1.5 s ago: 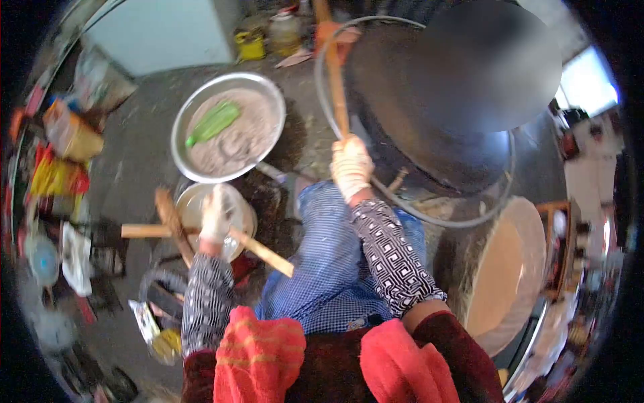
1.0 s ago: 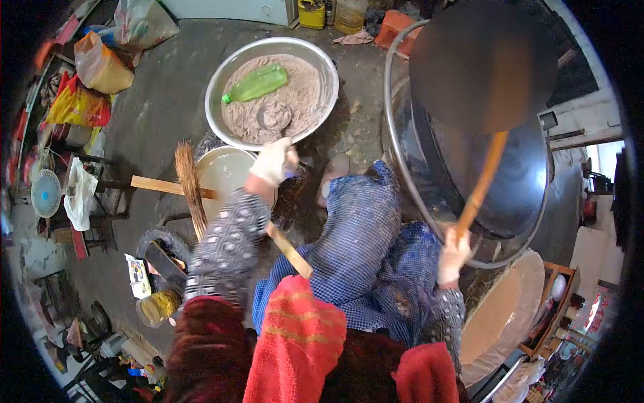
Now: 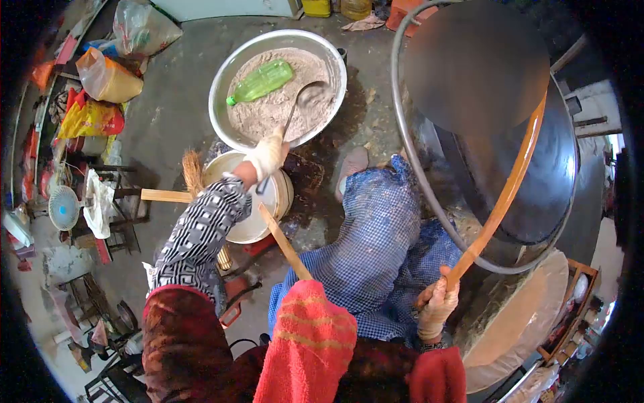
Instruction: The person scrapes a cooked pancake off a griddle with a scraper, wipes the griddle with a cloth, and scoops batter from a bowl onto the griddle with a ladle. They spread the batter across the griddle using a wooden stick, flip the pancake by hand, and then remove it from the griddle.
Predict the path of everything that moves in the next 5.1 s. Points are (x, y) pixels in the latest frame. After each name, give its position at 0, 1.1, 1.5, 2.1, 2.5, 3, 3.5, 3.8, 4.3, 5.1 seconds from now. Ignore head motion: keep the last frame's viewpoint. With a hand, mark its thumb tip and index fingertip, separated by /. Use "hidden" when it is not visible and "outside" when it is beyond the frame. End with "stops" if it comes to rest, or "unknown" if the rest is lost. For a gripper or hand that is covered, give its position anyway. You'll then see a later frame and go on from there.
long wooden spreading stick: (515, 176) (508, 220) (556, 217) (562, 234) (554, 233) (539, 197) (490, 203) (508, 189) (529, 195) (536, 207)
metal ladle with blue handle: (286, 126) (281, 159) (265, 140) (520, 198) (509, 208) (440, 67) (346, 120) (305, 147) (262, 178) (262, 178)
round rotating griddle with metal ring: (498, 146) (498, 146) (498, 146) (498, 146) (498, 146) (498, 146) (498, 146) (498, 146) (503, 128) (503, 137)
left hand: (285, 145)/(284, 130) (266, 172)/(271, 177) (244, 153)/(253, 169) (480, 217)/(504, 207) (468, 219)/(496, 213) (386, 225)/(378, 179) (245, 160)/(246, 151) (295, 175)/(288, 153) (451, 256)/(459, 232) unknown
right hand: (444, 279)/(442, 268) (458, 279)/(454, 272) (512, 258)/(511, 258) (507, 258)/(505, 256) (504, 261)/(506, 256) (503, 279)/(499, 277) (483, 267)/(480, 270) (495, 253)/(493, 259) (500, 254)/(499, 260) (513, 255)/(511, 262)

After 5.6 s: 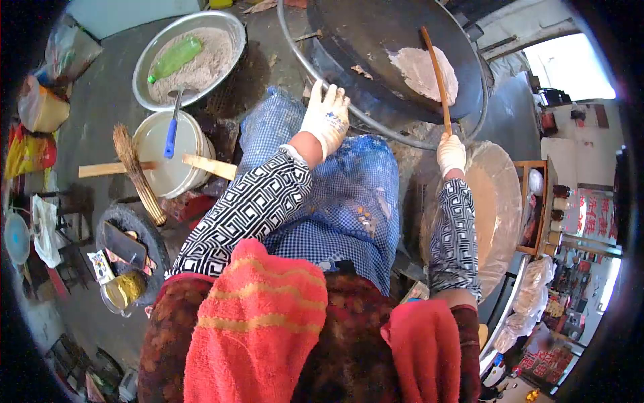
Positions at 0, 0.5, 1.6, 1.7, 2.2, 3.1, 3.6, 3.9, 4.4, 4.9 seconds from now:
long wooden spreading stick: (440, 81) (425, 75) (439, 72) (439, 78) (437, 68) (436, 73) (448, 90) (449, 89) (435, 88) (435, 66)
round rotating griddle with metal ring: (392, 50) (400, 39) (403, 39) (403, 38) (399, 39) (398, 42) (399, 64) (398, 62) (401, 40) (398, 41)
left hand: (340, 119)/(344, 98) (319, 96)/(319, 76) (345, 123)/(345, 97) (341, 117)/(340, 92) (319, 87)/(316, 69) (360, 138)/(367, 115) (345, 122)/(348, 97) (337, 110)/(335, 87) (352, 112)/(346, 86) (342, 117)/(344, 91)

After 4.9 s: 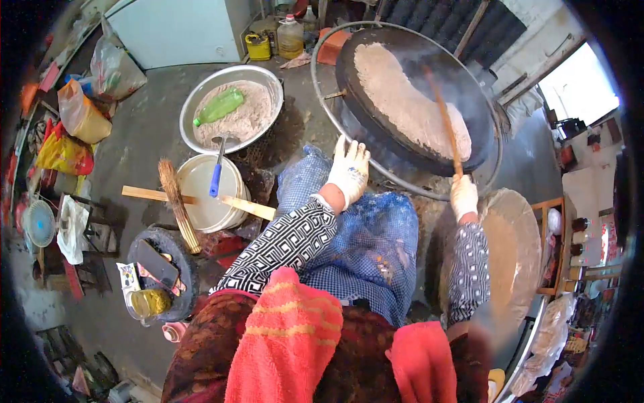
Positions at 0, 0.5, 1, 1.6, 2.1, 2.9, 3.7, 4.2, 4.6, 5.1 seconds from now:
long wooden spreading stick: (446, 121) (453, 128) (447, 140) (433, 133) (450, 125) (456, 142) (447, 143) (452, 129) (459, 144) (442, 135)
round rotating griddle with metal ring: (415, 99) (416, 99) (410, 99) (416, 99) (415, 97) (411, 103) (410, 111) (415, 95) (420, 101) (420, 103)
left hand: (363, 173)/(365, 150) (342, 144)/(344, 129) (372, 177)/(377, 159) (353, 159)/(357, 142) (372, 178)/(376, 159) (350, 155)/(353, 138) (380, 179)/(378, 169) (368, 174)/(370, 156) (353, 154)/(354, 140) (375, 175)/(378, 164)
right hand: (453, 178)/(460, 184) (456, 176)/(459, 183) (455, 183)/(461, 189) (449, 181)/(454, 188) (454, 176)/(459, 184) (457, 184)/(460, 193) (456, 189)/(460, 196) (461, 184)/(464, 190) (462, 187)/(465, 195) (450, 182)/(454, 189)

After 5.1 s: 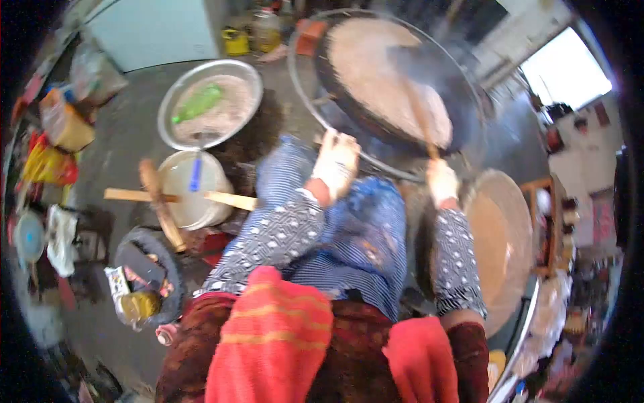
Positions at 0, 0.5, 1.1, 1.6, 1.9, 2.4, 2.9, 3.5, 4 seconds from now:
long wooden spreading stick: (421, 116) (442, 136) (441, 132) (437, 142) (435, 133) (420, 120) (442, 132) (445, 145) (431, 130)
round rotating griddle with metal ring: (394, 83) (414, 84) (424, 97) (427, 99) (416, 93) (399, 91) (391, 100) (399, 122) (397, 119)
left hand: (351, 158)/(354, 147) (343, 157)/(347, 141) (318, 140)/(319, 118) (353, 176)/(357, 150) (344, 166)/(348, 143) (331, 151)/(334, 133) (321, 137)/(323, 122) (350, 170)/(355, 152) (340, 162)/(345, 144)
right hand: (431, 163)/(436, 170) (441, 169)/(441, 175) (439, 168)/(439, 173) (436, 172)/(437, 177) (437, 172)/(440, 179) (438, 172)/(442, 180) (444, 177)/(449, 184) (445, 181)/(449, 190) (437, 173)/(442, 182)

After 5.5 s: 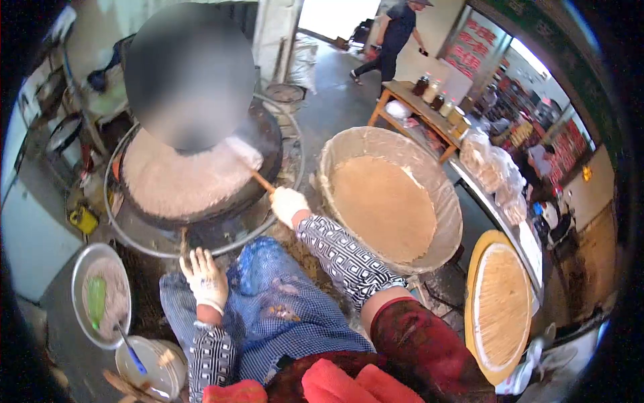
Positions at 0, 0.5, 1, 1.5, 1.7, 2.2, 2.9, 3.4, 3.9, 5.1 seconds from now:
long wooden spreading stick: (250, 169) (257, 171) (256, 175) (249, 172) (258, 172) (234, 184) (254, 170) (246, 179) (251, 168) (250, 177)
round rotating griddle with metal ring: (199, 161) (204, 159) (194, 165) (189, 194) (197, 200) (197, 204) (179, 197) (182, 193) (186, 189) (186, 185)
left hand: (220, 271)/(205, 252) (206, 273)/(193, 255) (190, 270)/(177, 255) (217, 268)/(206, 251) (211, 267)/(203, 251) (199, 266)/(191, 253) (206, 264)/(197, 252) (202, 269)/(196, 255) (181, 265)/(177, 256) (183, 262)/(178, 254)
right hand: (273, 198)/(279, 201) (277, 194)/(284, 197) (282, 199)/(287, 198) (277, 199)/(288, 198) (285, 198)/(296, 198) (281, 206)/(292, 208) (287, 197)/(298, 198) (288, 200)/(299, 201) (282, 197)/(293, 198) (279, 203)/(290, 205)

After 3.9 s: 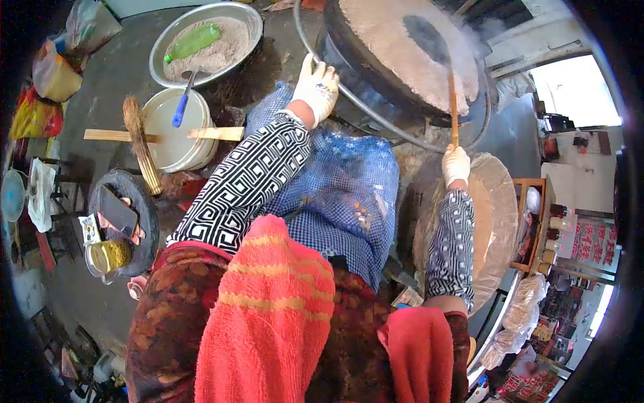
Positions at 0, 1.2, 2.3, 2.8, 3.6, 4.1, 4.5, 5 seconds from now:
long wooden spreading stick: (453, 101) (446, 104) (433, 83) (413, 80) (439, 76) (436, 85) (446, 79) (447, 87)
round rotating griddle with metal ring: (411, 50) (411, 48) (434, 50) (434, 41) (423, 41) (415, 46) (415, 51) (413, 51)
left hand: (330, 85)/(332, 76) (333, 85)/(336, 76) (336, 102)/(345, 82) (352, 107)/(359, 84) (321, 75)/(324, 58) (348, 103)/(350, 83) (333, 87)/(338, 72) (307, 45)/(309, 31)
right hand: (448, 144)/(450, 154) (443, 145)/(444, 155) (444, 139)/(445, 147) (440, 144)/(445, 148) (448, 129)/(452, 136) (448, 134)/(452, 143) stops

